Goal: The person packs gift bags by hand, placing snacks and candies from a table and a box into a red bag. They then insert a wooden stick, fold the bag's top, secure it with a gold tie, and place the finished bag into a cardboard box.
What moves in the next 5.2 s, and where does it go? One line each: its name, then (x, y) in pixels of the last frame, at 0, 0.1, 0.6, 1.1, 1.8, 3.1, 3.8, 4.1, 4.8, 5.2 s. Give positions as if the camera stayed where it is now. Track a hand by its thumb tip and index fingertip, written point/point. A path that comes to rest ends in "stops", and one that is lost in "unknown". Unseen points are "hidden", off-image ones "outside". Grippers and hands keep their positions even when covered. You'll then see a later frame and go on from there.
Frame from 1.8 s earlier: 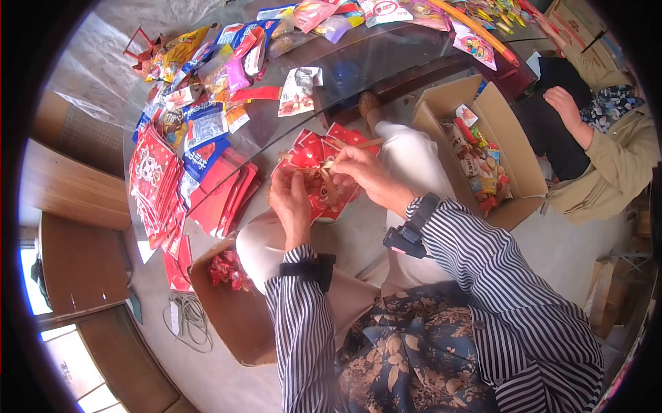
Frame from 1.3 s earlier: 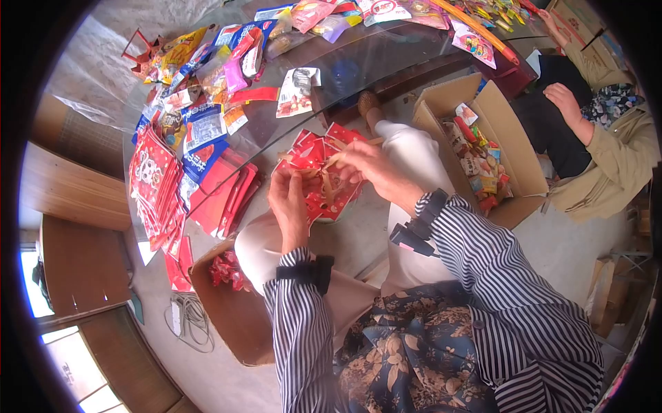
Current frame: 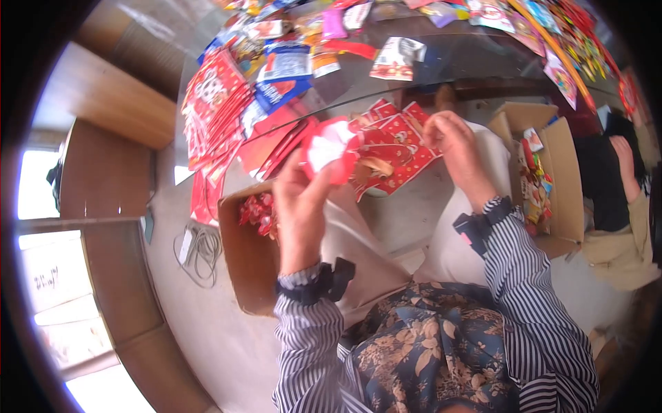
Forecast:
red drawstring gift bag: (346, 157) (295, 167) (236, 255) (257, 248) (266, 245) hidden hidden hidden hidden hidden
red drawstring gift bag: (401, 151) (401, 151) (401, 151) (401, 151) (401, 151) (401, 151) (404, 155) (401, 157) (413, 168) (409, 159)
left hand: (329, 161)/(326, 142) (247, 191)/(241, 164) (219, 262)/(219, 257) (248, 248)/(243, 247) (252, 255)/(271, 249) (256, 142)/(261, 130) (407, 145)/(399, 120) (401, 139)/(392, 119) (375, 155)/(377, 149) (370, 154)/(368, 148)
right hand: (440, 118)/(432, 125) (437, 121)/(429, 127) (419, 130)/(415, 137) (407, 137)/(404, 145) (391, 145)/(390, 153) (428, 135)/(421, 142) (481, 119)/(473, 122) (484, 119)/(477, 121) (451, 145)/(436, 141) (441, 156)/(431, 151)

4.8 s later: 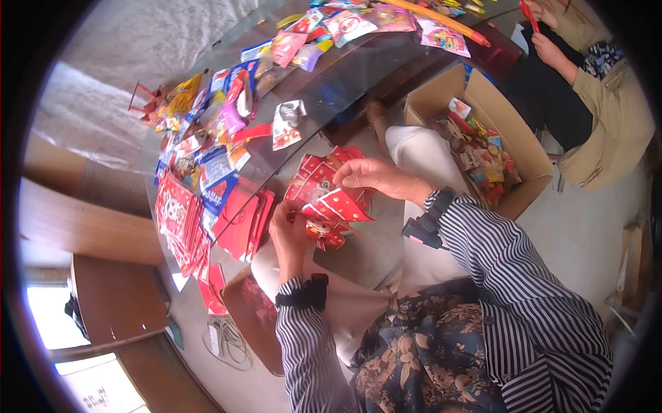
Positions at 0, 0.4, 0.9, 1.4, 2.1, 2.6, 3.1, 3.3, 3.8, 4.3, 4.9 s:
red drawstring gift bag: (336, 210) (327, 205) (339, 189) (329, 198) (333, 209) (327, 207) (335, 187) (339, 187) (331, 218) (336, 213) (345, 213)
left hand: (301, 215)/(300, 210) (294, 217)/(292, 213) (317, 204)/(319, 198) (335, 210)/(323, 206) (328, 212)/(323, 207) (307, 214)/(302, 214) (325, 217)/(319, 217) (323, 221)/(317, 219) (309, 218)/(302, 218) (320, 232)/(310, 228) (345, 226)/(320, 197)
right hand: (344, 182)/(336, 182) (335, 197)/(332, 195) (336, 178)/(330, 180) (330, 187)/(328, 190) (326, 201)/(328, 197) (346, 202)/(346, 193) (347, 228)/(343, 224) (354, 228)/(340, 222) (325, 218)/(329, 206) (342, 196)/(337, 183) (339, 192)/(335, 180)

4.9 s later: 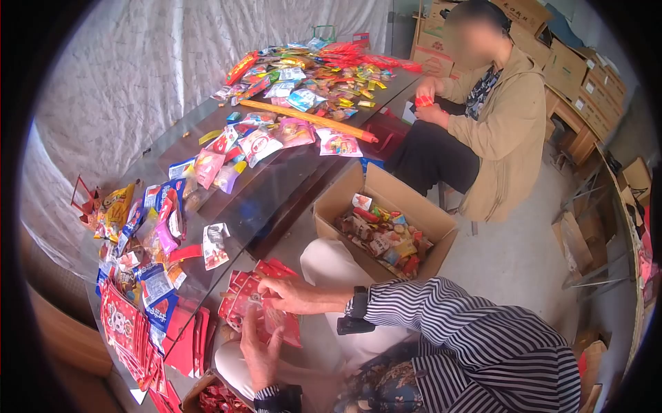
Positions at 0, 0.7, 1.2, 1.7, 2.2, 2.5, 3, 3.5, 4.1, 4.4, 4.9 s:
red drawstring gift bag: (279, 318) (273, 317) (253, 319) (250, 321) (248, 319) (256, 323) (248, 324) (253, 325) (248, 325) (249, 326) (251, 320)
white snack packet: (215, 246) (215, 246) (215, 246) (214, 243) (225, 279) (243, 309) hidden hidden hidden hidden hidden
small orange and white snack packet: (176, 276) (176, 276) (176, 276) (176, 276) (176, 276) (176, 276) (176, 276) (176, 276) (176, 278) (196, 260) (206, 232)
long red snack packet: (185, 253) (185, 253) (185, 253) (185, 253) (185, 253) (185, 253) (185, 253) (185, 253) (185, 253) (185, 253) (200, 218)
left hand: (282, 329)/(255, 307) (258, 327)/(256, 330) (240, 335)/(241, 339) (238, 330)/(238, 335) (236, 327)/(237, 332) (235, 322)/(239, 326) (236, 323)/(240, 329) (234, 326)/(239, 332) (228, 326)/(233, 332) (228, 327)/(235, 332) (232, 323)/(237, 330)
right hand: (270, 301)/(264, 291) (264, 298)/(260, 294) (224, 250)/(213, 238) (215, 242)/(219, 221) (233, 284)/(235, 265) (252, 315)/(249, 296) (260, 327)/(258, 310) (231, 298)/(233, 290) (180, 285)/(169, 273) (201, 262)/(191, 259) (208, 234)/(205, 212)

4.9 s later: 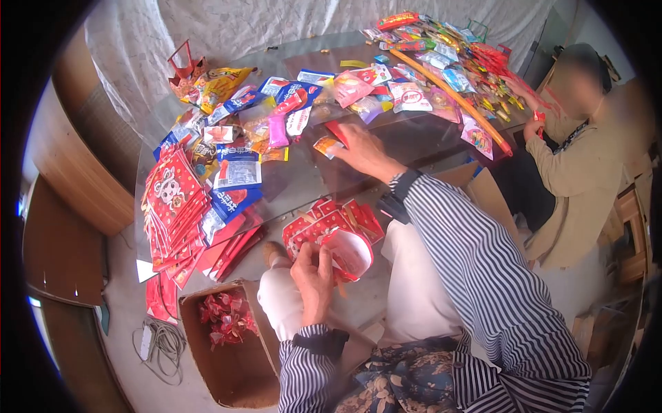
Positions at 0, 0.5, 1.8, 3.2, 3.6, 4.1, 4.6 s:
long red snack packet: (336, 130) (324, 137) hidden hidden hidden hidden hidden
purple snack packet: (277, 130) (277, 130) (277, 130) (359, 250) (348, 261) stops
left hand: (324, 248)/(323, 256) (324, 247)/(322, 255) (325, 249)/(323, 255) (320, 252)/(318, 257) (323, 254)/(322, 261) (323, 255)/(322, 263) (320, 265)/(319, 271)
right hand: (334, 149)/(340, 128) (337, 145)/(332, 139) (328, 201)/(316, 183) (398, 260)/(381, 253) (370, 263)/(362, 257) (366, 255)/(374, 251) (369, 247)/(376, 245)

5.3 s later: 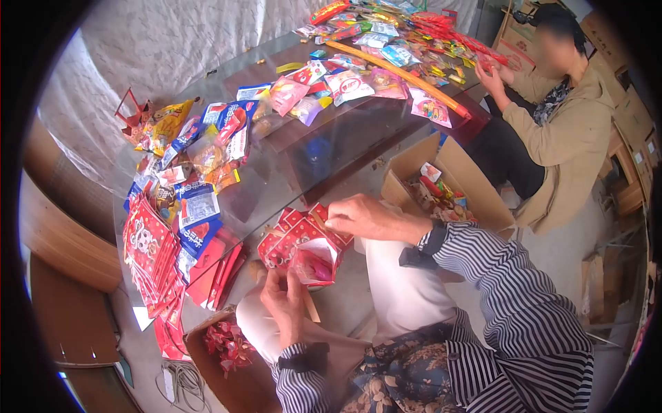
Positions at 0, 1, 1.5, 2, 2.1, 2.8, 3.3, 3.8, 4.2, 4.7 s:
purple snack packet: (319, 269) (296, 273) (291, 275) (294, 279) (295, 279) (303, 274) (311, 273) hidden hidden hidden
orange snack packet with yellow edge: (225, 179) (225, 179) (222, 181) (257, 165) (257, 165) (254, 166) (267, 175) (307, 269) (307, 275) hidden
right hand: (331, 223)/(334, 219) (243, 176)/(232, 162) (231, 186)/(223, 172) (272, 167)/(263, 159) (276, 166)/(267, 158) (260, 169)/(256, 162) (272, 179)/(269, 185) (321, 267)/(319, 260) (315, 268)/(305, 264) (342, 250)/(337, 246)

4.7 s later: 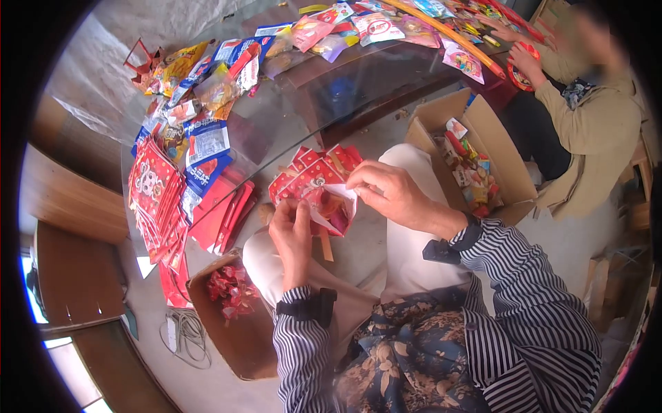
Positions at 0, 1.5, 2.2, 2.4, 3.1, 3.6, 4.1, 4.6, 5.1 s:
red drawstring gift bag: (331, 210) (296, 182) (296, 186) (297, 187) (292, 190) (289, 195) (290, 195) (291, 193) (296, 196)
left hand: (303, 202)/(306, 210) (291, 203)/(289, 202) (299, 201)/(301, 201) (295, 200)/(300, 200) (294, 193)/(304, 192) (287, 192)/(296, 192) (284, 192)/(295, 192) (286, 192)/(298, 190) (293, 190)/(305, 187)
right hand: (360, 190)/(355, 185) (319, 196)/(314, 201) (309, 197)/(308, 206) (311, 200)/(311, 207) (317, 221)/(318, 224) (325, 228)/(327, 232) (313, 211)/(320, 227) (315, 219)/(322, 228) (337, 237)/(345, 239)

